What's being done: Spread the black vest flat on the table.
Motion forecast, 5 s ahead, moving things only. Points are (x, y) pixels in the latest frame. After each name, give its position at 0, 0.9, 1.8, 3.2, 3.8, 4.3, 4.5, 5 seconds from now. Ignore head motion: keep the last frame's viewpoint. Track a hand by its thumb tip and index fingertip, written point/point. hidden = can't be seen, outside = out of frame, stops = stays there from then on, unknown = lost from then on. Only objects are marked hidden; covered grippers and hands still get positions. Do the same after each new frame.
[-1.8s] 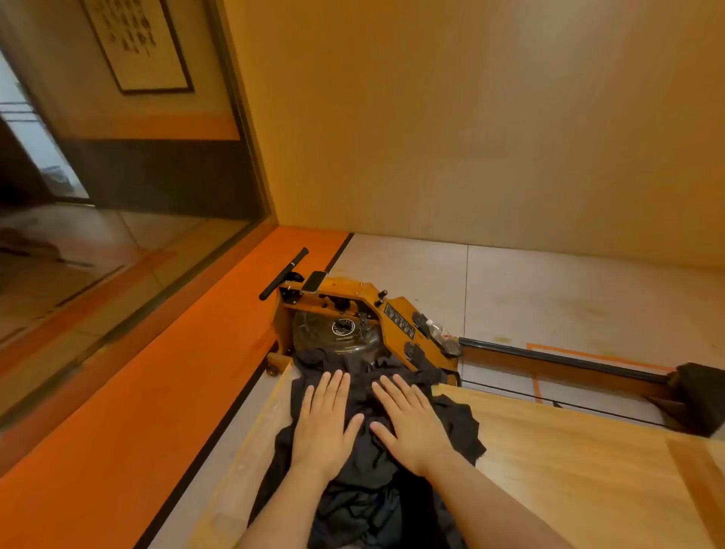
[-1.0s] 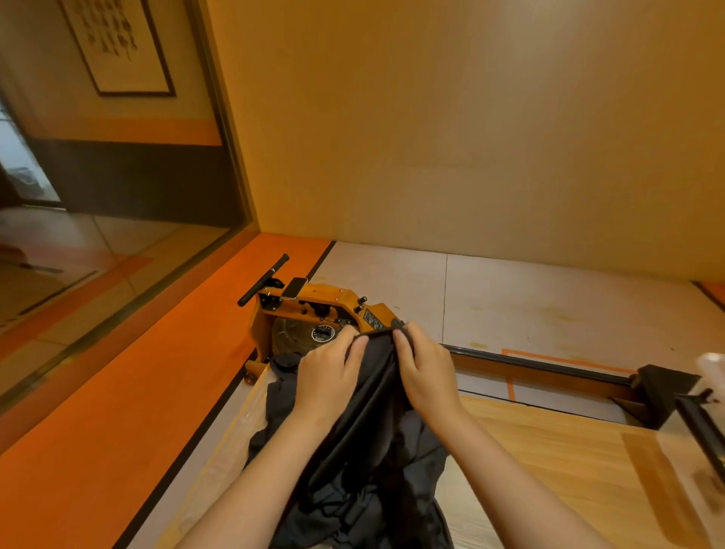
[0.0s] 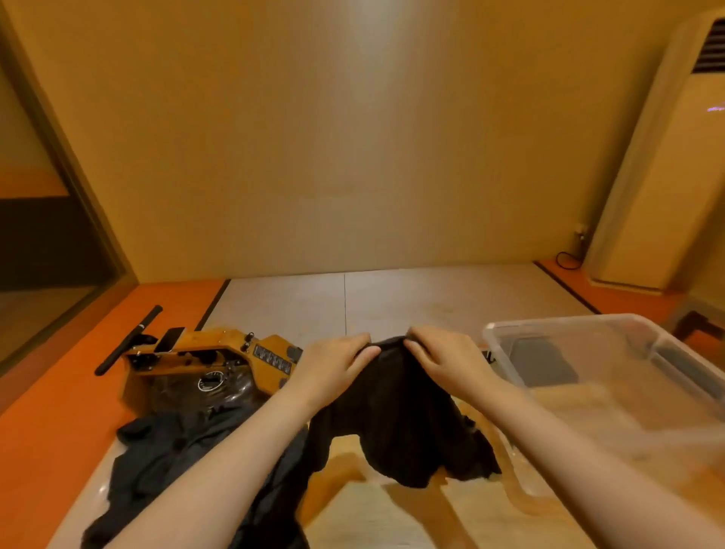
black vest: (397, 408) (399, 507) (410, 513) (412, 525) (414, 530) (421, 508) (407, 473) (360, 359)
left hand: (377, 344)/(366, 351) (361, 535)/(355, 534) outside/(343, 509) outside/(326, 533) (313, 544)/(314, 530) (284, 456)/(285, 451) (255, 412)/(257, 408) (212, 269)/(218, 268)
right hand: (405, 337)/(409, 343) (418, 529)/(422, 528) (453, 544)/(466, 512) outside outside (499, 498)/(495, 484) (497, 438)/(494, 426) (483, 265)/(482, 263)

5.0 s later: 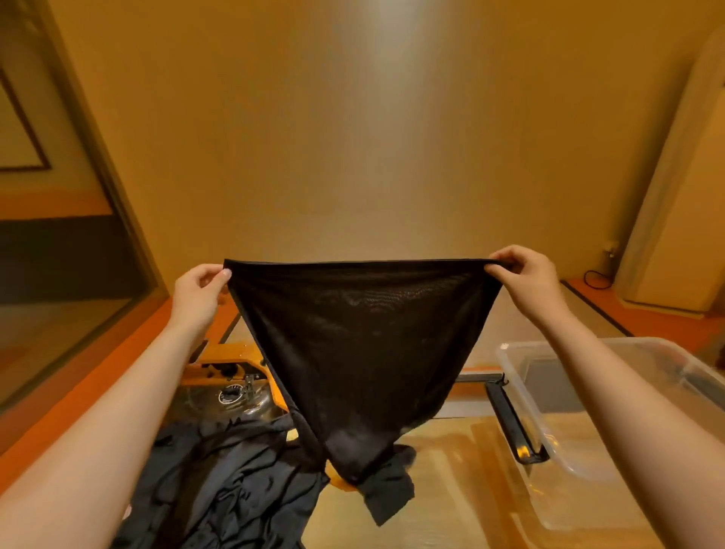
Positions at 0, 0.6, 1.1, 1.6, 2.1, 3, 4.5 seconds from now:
black vest: (362, 357) (356, 301) (351, 290) (344, 231) (335, 301) outside outside
left hand: (226, 268)/(232, 268) (202, 170)/(209, 169) (221, 168)/(228, 169) (205, 115)/(207, 112) (218, 239)/(227, 239) outside outside
right hand: (488, 267)/(486, 264) (486, 158)/(483, 155) (464, 160)/(465, 160) (463, 91)/(458, 89) (464, 218)/(459, 216) outside outside

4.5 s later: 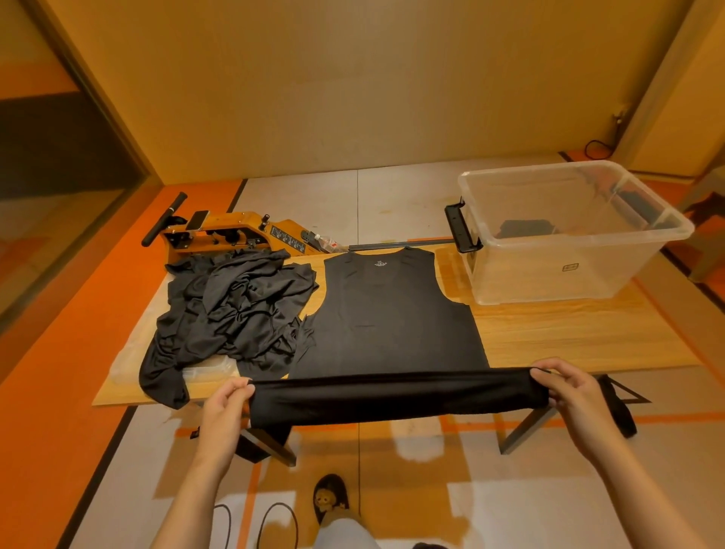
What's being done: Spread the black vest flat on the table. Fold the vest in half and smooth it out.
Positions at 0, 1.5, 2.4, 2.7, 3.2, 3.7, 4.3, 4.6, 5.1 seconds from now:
black vest: (385, 337) (403, 268) (403, 268) (403, 268) (371, 291) (379, 282) (367, 279) (363, 280) (365, 247)
clear plastic storage bin: (561, 230) (546, 239) (586, 228) stops
left hand: (251, 386)/(259, 388) (492, 227)/(473, 225) (484, 242)/(474, 232) (386, 285)/(378, 275) (309, 304)/(308, 297) (310, 303)/(306, 301) (295, 286)/(296, 283) (296, 285)/(297, 286) (304, 245)/(306, 246)
right hand: (536, 372)/(525, 372) (575, 236)/(597, 250) (551, 258)/(567, 258) (475, 289)/(492, 284) (463, 306)/(463, 293) (466, 299)/(464, 297) (473, 279)/(467, 272) (470, 275)/(467, 266) (443, 231)/(442, 232)

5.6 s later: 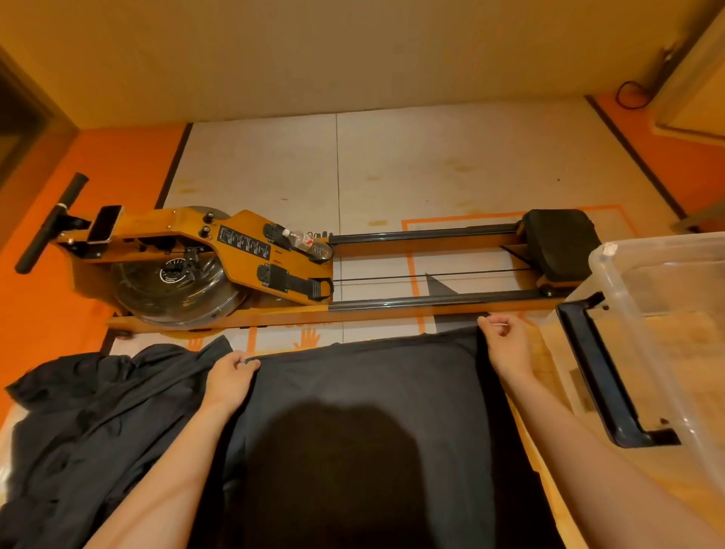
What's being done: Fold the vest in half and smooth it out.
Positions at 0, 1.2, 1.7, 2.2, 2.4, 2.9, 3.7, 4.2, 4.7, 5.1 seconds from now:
black vest: (368, 447) (384, 417) (413, 293) (390, 437) (385, 459) (388, 502) (387, 463) (404, 478) (398, 481) (407, 486)
left hand: (254, 361)/(253, 373) (324, 323)/(330, 312) (307, 267)/(328, 256) (310, 469)/(323, 467) (295, 487)/(310, 487) (356, 501)/(352, 455) (372, 512)/(330, 417) outside/(401, 506) outside outside
right hand: (481, 318)/(486, 319) (447, 310)/(444, 304) (531, 270)/(518, 254) (462, 525)/(450, 518) outside (441, 502)/(439, 475) (520, 434)/(512, 423) (593, 532)/(583, 531) (538, 532)/(537, 515) (567, 538)/(558, 529)

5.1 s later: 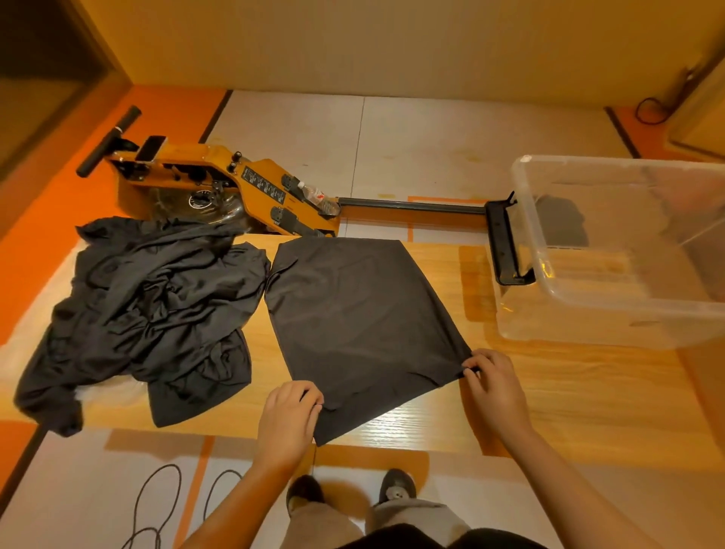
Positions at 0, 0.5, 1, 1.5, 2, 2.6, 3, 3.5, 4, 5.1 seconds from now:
black vest: (357, 326) (362, 330) (365, 338) (356, 341) (377, 346) (370, 341) stops
left hand: (318, 404)/(322, 411) (328, 404)/(322, 378) (313, 423)/(313, 388) (336, 364)/(309, 329) (348, 330)/(339, 301) (321, 274)/(305, 250) (347, 300)/(336, 274) (342, 285)/(332, 263) (324, 338)/(313, 317) (260, 468)/(295, 405)
right hand: (468, 371)/(462, 367) (480, 354)/(484, 350) (471, 398)/(481, 402) (398, 346)/(399, 315) (413, 354)/(423, 331) (413, 337)/(424, 317) (406, 312)/(419, 295) (409, 293)/(421, 272) (408, 344)/(415, 324) (461, 468)/(423, 408)

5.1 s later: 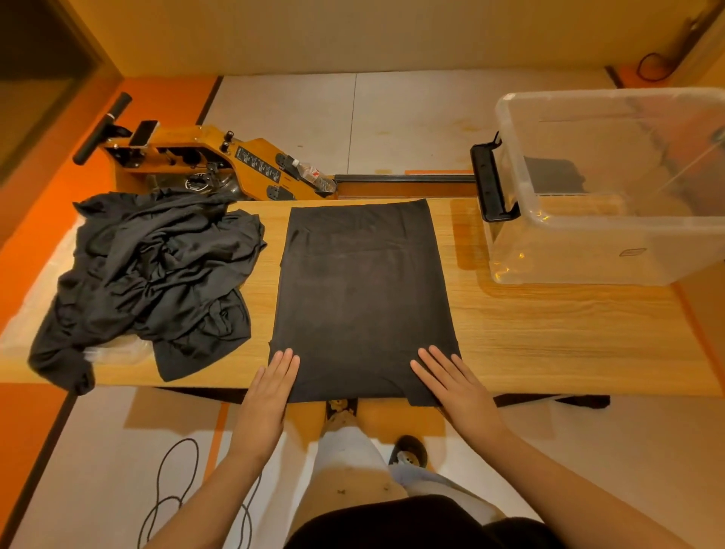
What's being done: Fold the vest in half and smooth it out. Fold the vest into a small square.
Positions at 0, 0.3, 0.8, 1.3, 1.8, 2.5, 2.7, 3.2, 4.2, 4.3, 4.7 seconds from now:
black vest: (362, 297) (362, 297) (362, 290) (362, 292) (358, 272) (360, 256) (358, 255) (360, 259) (367, 282) (367, 282) (370, 307)
left hand: (262, 416)/(292, 356) (272, 398)/(296, 365) (285, 316)/(281, 344) (287, 335)/(289, 339) (277, 258)/(277, 254) (288, 213)/(280, 217) (292, 213)/(279, 206) (337, 281)/(327, 266) (357, 326)/(355, 287) (377, 358)/(363, 318) (341, 415)/(358, 348)
right hand: (456, 408)/(416, 352) (441, 400)/(418, 367) (428, 308)/(432, 302) (437, 302)/(427, 302) (431, 227)/(424, 226) (429, 211)/(437, 202) (422, 212)/(436, 199) (393, 287)/(400, 265) (382, 347)/(392, 310) (386, 343)/(397, 307) (392, 411)/(396, 344)

